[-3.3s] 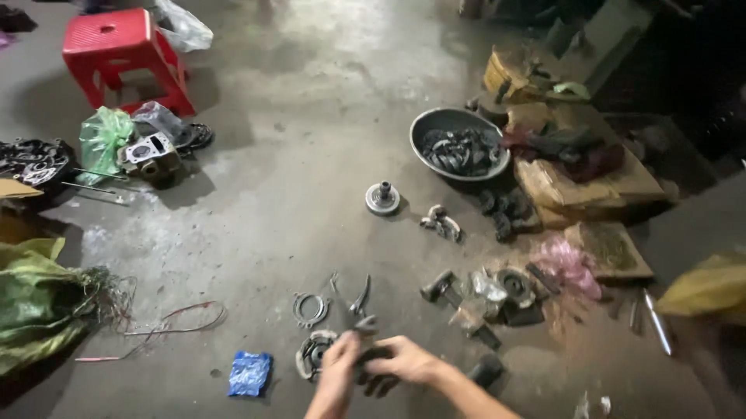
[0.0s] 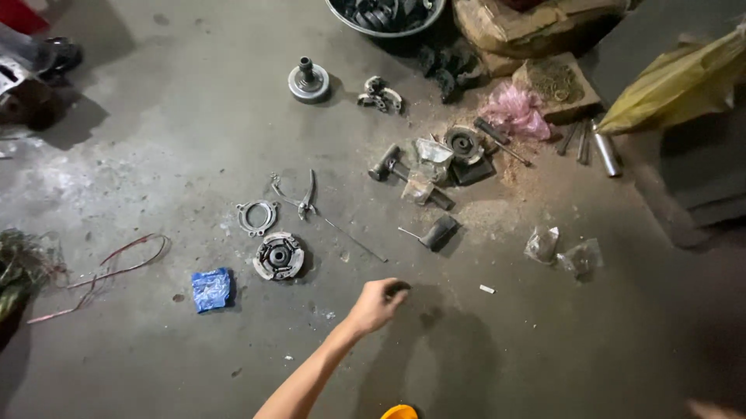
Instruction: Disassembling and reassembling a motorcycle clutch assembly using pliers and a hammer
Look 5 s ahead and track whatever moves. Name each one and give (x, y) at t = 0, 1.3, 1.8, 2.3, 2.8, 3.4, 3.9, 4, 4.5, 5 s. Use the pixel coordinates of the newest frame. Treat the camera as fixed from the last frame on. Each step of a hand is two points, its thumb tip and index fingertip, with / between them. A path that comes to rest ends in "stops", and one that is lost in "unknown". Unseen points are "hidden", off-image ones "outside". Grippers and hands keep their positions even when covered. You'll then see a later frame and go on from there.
crumpled green-and-clear plastic wrapper: (434, 155) (567, 176) outside outside outside hidden hidden hidden hidden hidden
small clear plastic bag: (580, 258) (580, 258) (580, 258) (580, 258) (580, 258) (580, 258) (557, 277) (559, 278) (564, 277) outside
yellow plastic bag: (674, 79) (674, 79) (709, 89) (743, 83) (724, 87) (725, 83) (702, 100) (707, 96) (704, 86) (730, 86)
left hand: (404, 293)/(408, 287) (573, 139)/(597, 119) (705, 110)/(723, 92) (717, 131)/(732, 130) (688, 139)/(701, 142) (715, 141)/(735, 142) (690, 135)/(680, 128) (691, 135)/(693, 126) (654, 135)/(708, 121) (693, 142)/(713, 131)

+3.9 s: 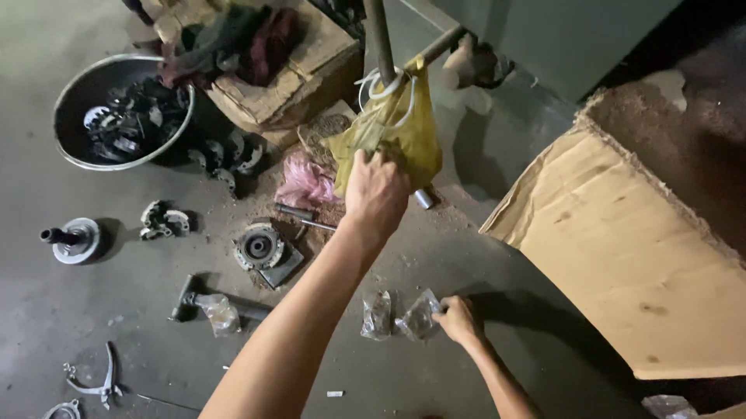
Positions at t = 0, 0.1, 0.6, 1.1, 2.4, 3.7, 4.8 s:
small clear plastic bag: (420, 315) (421, 314) (429, 307) (462, 203) hidden hidden hidden
small clear plastic bag: (220, 313) (220, 313) (220, 313) (220, 313) (220, 313) (220, 313) (365, 284)
yellow plastic bag: (394, 137) (395, 134) (393, 120) (394, 128) (392, 128) (391, 129) (405, 128)
left hand: (394, 182)/(386, 178) (394, 182)/(392, 172) (380, 185)/(408, 154) (394, 194)/(403, 176) (395, 186)/(400, 166) (402, 190)/(407, 184) (349, 286)/(345, 273)
right hand: (439, 318)/(443, 315) (440, 314)/(444, 313) (428, 312)/(437, 300) (467, 218)/(482, 227) (373, 321)/(389, 293) (405, 159)/(407, 154) (363, 296)/(362, 292)

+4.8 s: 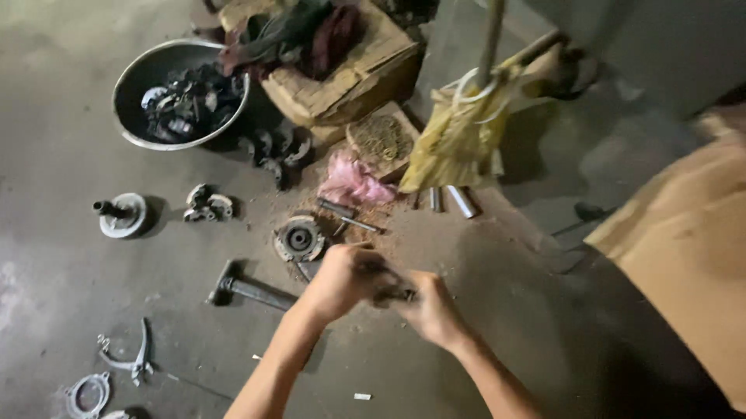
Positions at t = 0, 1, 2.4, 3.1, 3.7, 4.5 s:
small clear plastic bag: (390, 285) (544, 183) hidden hidden hidden hidden
yellow plastic bag: (460, 137) (457, 141) (423, 187) hidden hidden hidden
thin three-tab metal ring: (89, 395) (89, 395) hidden (129, 351) (52, 398) (36, 414)
left hand: (386, 285)/(383, 272) (441, 200)/(462, 195) (31, 382)/(41, 376) (123, 361)/(110, 368) outside/(13, 414) (83, 410)/(87, 400)
right hand: (396, 296)/(395, 293) (503, 173)/(521, 157) (441, 261)/(439, 253) (230, 337)/(230, 326) (117, 353)/(119, 336) (128, 346)/(129, 341)

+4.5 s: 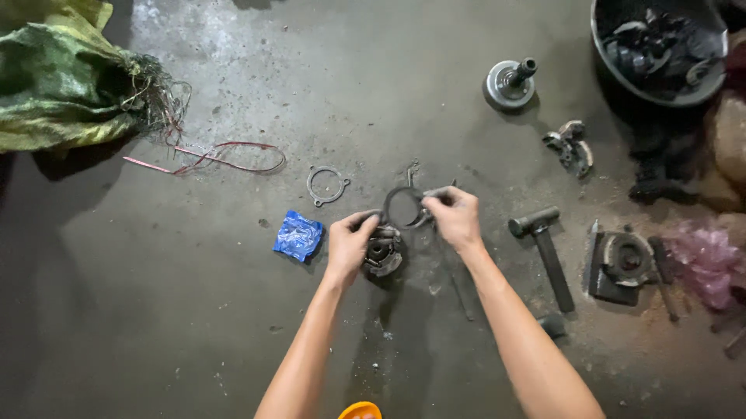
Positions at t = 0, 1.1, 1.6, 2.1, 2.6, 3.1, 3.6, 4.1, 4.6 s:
thin metal ring: (403, 208) (351, 192) (344, 184) stops
flat notched metal ring plate: (404, 207) (446, 224) (423, 228) (377, 245) (377, 244) (383, 240) stops
metal pliers: (425, 200) (425, 200) (425, 200) (425, 200) (425, 200) (425, 200) (429, 197) (443, 206) (386, 236)
left hand: (380, 221)/(381, 214) (349, 187)/(340, 180) (339, 233)/(341, 229) (363, 239)/(355, 229) (362, 241)/(355, 230) (362, 239)/(354, 231) (364, 244)/(357, 230) (394, 238)/(392, 226) (367, 219)/(380, 219)
right hand: (428, 202)/(428, 198) (455, 222)/(465, 214) (439, 220)/(441, 213) (395, 241)/(398, 238) (399, 242)/(405, 240) (423, 227)/(424, 231) (418, 213)/(437, 209) (428, 224)/(436, 208) (380, 265)/(380, 233)

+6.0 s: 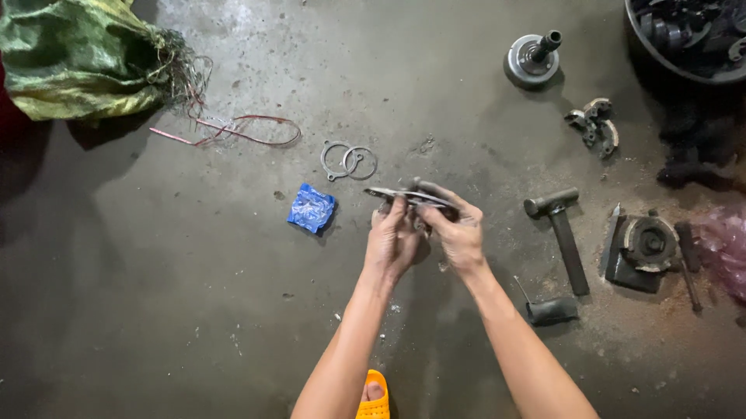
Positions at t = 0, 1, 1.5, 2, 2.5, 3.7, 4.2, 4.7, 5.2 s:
thin three-tab metal ring: (339, 159) (339, 159) (339, 159) (339, 159) (339, 159) (333, 147) (345, 159) (413, 205) (410, 222)
thin metal ring: (360, 163) (360, 163) (360, 163) (369, 157) (399, 210) hidden hidden hidden hidden
metal pliers: (408, 197) (434, 210) (467, 188) (462, 188) (474, 202) stops
left hand: (401, 195)/(398, 197) (389, 226)/(372, 227) (382, 214)/(368, 215) (354, 154)/(348, 154) (380, 208)/(376, 206) (321, 146)/(299, 130) (335, 160)/(330, 159) (396, 203)/(390, 202) (401, 227)/(400, 220)
right hand: (413, 211)/(421, 186) (424, 195)/(420, 207) (456, 193)/(474, 205) (450, 185)/(452, 183) (426, 196)/(420, 195) (431, 195)/(430, 194) (433, 198)/(431, 195) (437, 210)/(437, 210) (440, 218)/(441, 214)

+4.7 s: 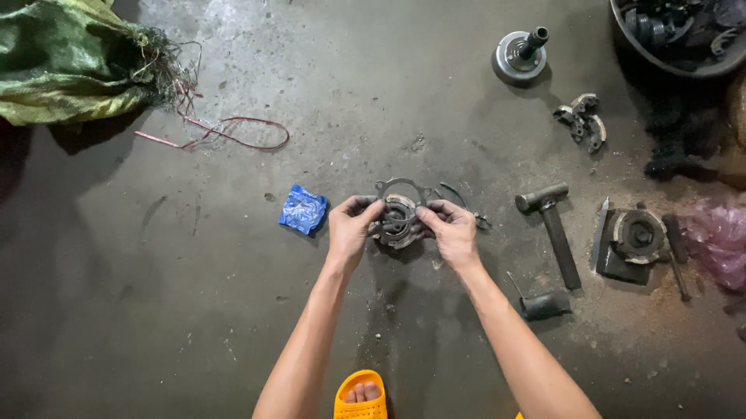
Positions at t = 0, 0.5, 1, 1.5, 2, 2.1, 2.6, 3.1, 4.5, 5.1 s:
thin three-tab metal ring: (401, 204) (397, 222) (403, 223) (397, 218) (395, 213) (397, 213) hidden hidden hidden hidden
metal pliers: (466, 207) (466, 207) (466, 207) (466, 207) (466, 207) (466, 207) (460, 203) (484, 186) (397, 209) (447, 211)
left hand: (380, 203)/(375, 202) (385, 228)/(384, 221) (364, 222)/(362, 213) (377, 213)/(370, 214) (376, 211)/(369, 214) (374, 210)/(369, 214) (400, 139)/(404, 139) (407, 153)/(406, 141) (387, 200)/(385, 196) (346, 200)/(348, 198)
right hand: (422, 209)/(423, 210) (425, 218)/(426, 213) (426, 220)/(424, 215) (421, 217)/(431, 216) (419, 218)/(425, 218) (426, 215)/(431, 214) (462, 220)/(483, 208) (476, 193)/(490, 187) (400, 214)/(406, 246) (435, 223)/(434, 220)

